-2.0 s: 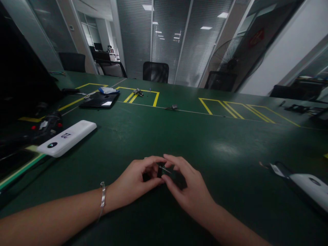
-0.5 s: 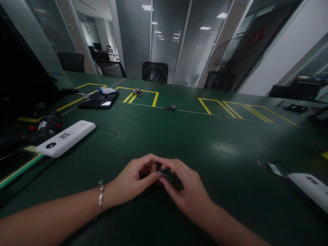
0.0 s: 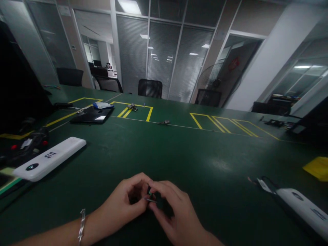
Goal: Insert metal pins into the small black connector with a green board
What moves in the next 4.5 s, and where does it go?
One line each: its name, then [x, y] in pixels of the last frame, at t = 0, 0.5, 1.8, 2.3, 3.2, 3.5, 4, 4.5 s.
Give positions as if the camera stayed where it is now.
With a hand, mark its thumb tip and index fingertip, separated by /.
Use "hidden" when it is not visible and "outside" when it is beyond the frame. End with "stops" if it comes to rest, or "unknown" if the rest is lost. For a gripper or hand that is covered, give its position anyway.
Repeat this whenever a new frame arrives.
small black connector with green board: [150, 194] [149, 193] [148, 183] [148, 182] [145, 186] stops
thin metal pin tool: [151, 200] [160, 190] [158, 182] [155, 186] [154, 188] [153, 189] [152, 190] [151, 191]
left hand: [151, 201]/[155, 193] [150, 200]/[155, 191] [148, 192]/[152, 185] [146, 185]/[157, 174] [148, 190]/[156, 183] [148, 192]/[156, 187] [149, 192]/[156, 187] [148, 192]/[151, 181]
right hand: [155, 206]/[147, 186] [161, 196]/[155, 180] [161, 188]/[157, 195] [158, 190]/[155, 198] [158, 190]/[155, 198] [158, 191]/[155, 200] [156, 193]/[155, 202] [156, 194]/[154, 203]

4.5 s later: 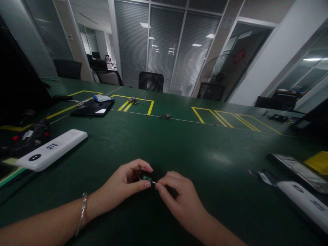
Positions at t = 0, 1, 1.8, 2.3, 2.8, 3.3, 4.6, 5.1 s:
small black connector with green board: [146, 178] [149, 177] [148, 176] [147, 177] [148, 175] [149, 189] [150, 187] [151, 182]
thin metal pin tool: [154, 182] [155, 180] [156, 178] [156, 180] [156, 178] [161, 171] [158, 177] [157, 177]
left hand: [151, 183]/[153, 173] [148, 182]/[158, 167] [147, 180]/[156, 174] [148, 180]/[156, 175] [148, 178]/[154, 175] [152, 195]/[155, 190] [152, 201]/[155, 184] [147, 192]/[155, 179]
right hand: [158, 185]/[157, 193] [160, 183]/[156, 188] [162, 181]/[157, 188] [161, 183]/[157, 190] [161, 181]/[157, 190] [166, 175]/[161, 183] [163, 194]/[154, 181] [161, 192]/[156, 175]

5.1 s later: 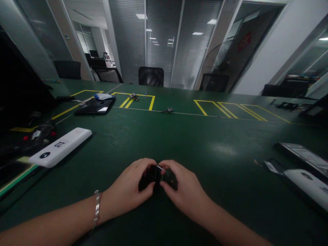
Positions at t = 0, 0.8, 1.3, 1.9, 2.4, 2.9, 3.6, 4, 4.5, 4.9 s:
thin metal pin tool: [161, 169] [163, 173] [163, 174] [159, 178] [159, 178] [166, 170] [164, 168] [164, 167] [164, 165] [161, 168]
left hand: [151, 183]/[159, 171] [155, 187]/[162, 171] [154, 187]/[162, 172] [158, 181]/[163, 174] [157, 182]/[159, 176] [153, 181]/[157, 173] [154, 178]/[158, 168] [155, 176]/[162, 168] [155, 175]/[162, 166] [154, 169]/[158, 162]
right hand: [165, 183]/[160, 168] [164, 183]/[161, 164] [164, 183]/[160, 164] [161, 186]/[156, 168] [162, 186]/[157, 168] [167, 178]/[162, 163] [165, 178]/[160, 167] [165, 175]/[161, 166] [168, 168]/[164, 175] [165, 171]/[163, 178]

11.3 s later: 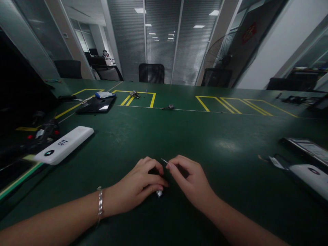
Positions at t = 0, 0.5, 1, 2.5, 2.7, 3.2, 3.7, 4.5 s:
thin metal pin tool: [165, 161] [162, 167] [160, 168] [164, 171] [165, 171] [163, 173] [162, 179] [174, 159]
left hand: [162, 186]/[170, 189] [168, 207]/[160, 178] [155, 188]/[162, 177] [162, 182]/[167, 163] [163, 182]/[168, 163] [162, 182]/[167, 163] [163, 179]/[166, 168] [159, 181]/[164, 169]
right hand: [170, 165]/[167, 172] [170, 182]/[161, 174] [169, 187]/[160, 173] [166, 177]/[164, 166] [166, 177]/[164, 166] [165, 177]/[163, 166] [162, 182]/[159, 171] [170, 166]/[170, 159]

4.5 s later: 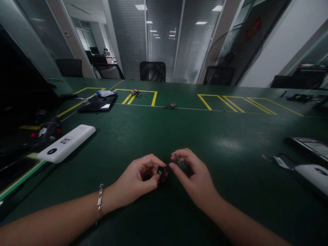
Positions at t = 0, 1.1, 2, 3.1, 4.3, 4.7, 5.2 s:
small black connector with green board: [160, 172] [159, 165] [157, 167] [158, 169] [155, 165] [156, 167] [156, 168]
thin metal pin tool: [177, 158] [164, 165] [164, 166] [164, 168] [165, 168] [163, 168] [163, 170]
left hand: [161, 180]/[166, 169] [158, 168]/[162, 158] [159, 173]/[166, 163] [160, 175]/[167, 165] [158, 172]/[162, 164] [158, 172]/[164, 165] [158, 174]/[163, 167]
right hand: [173, 166]/[172, 158] [169, 167]/[167, 174] [168, 168]/[166, 177] [167, 170]/[166, 179] [168, 169]/[168, 179] [168, 170]/[168, 180] [167, 172]/[168, 182]

